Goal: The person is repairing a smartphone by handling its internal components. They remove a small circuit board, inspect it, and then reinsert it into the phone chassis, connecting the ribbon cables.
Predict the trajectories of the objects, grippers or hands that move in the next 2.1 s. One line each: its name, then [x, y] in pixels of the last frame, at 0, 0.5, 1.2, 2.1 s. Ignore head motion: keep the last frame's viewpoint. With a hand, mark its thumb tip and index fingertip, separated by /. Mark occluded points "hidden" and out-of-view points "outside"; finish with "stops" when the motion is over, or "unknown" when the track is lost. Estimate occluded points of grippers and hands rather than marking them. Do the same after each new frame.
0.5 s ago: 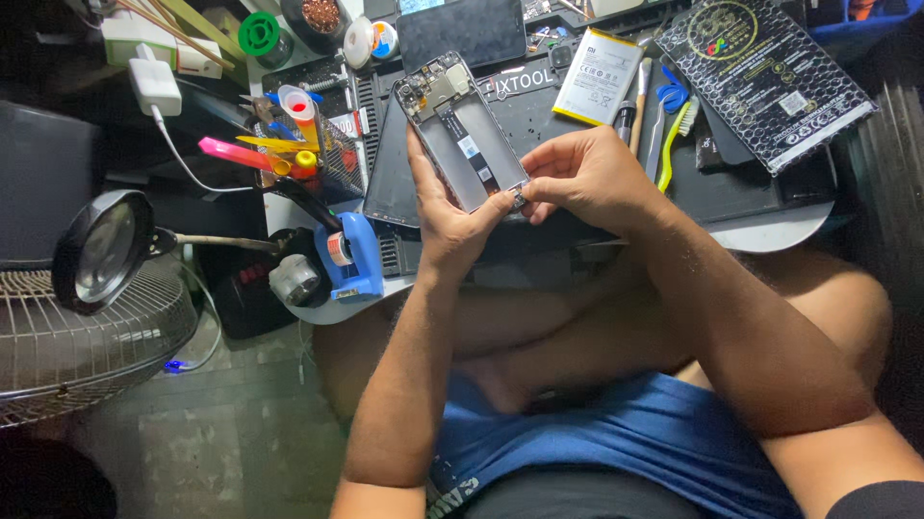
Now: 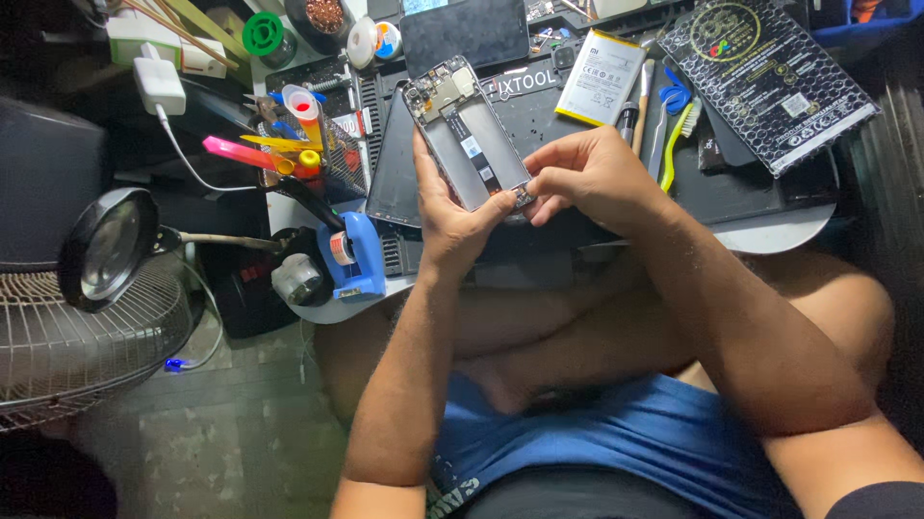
open smartphone chassis: [466, 138] [485, 152] [487, 144] [505, 157]
white phone battery with yellow edges: [601, 78] [601, 78] [593, 76] [541, 135]
left hand: [519, 200]/[422, 120] [465, 164]/[446, 128] [519, 202]/[456, 121] [538, 227]/[483, 114]
right hand: [529, 188]/[519, 177] [550, 176]/[538, 169] [556, 111]/[599, 53] [542, 106]/[558, 69]

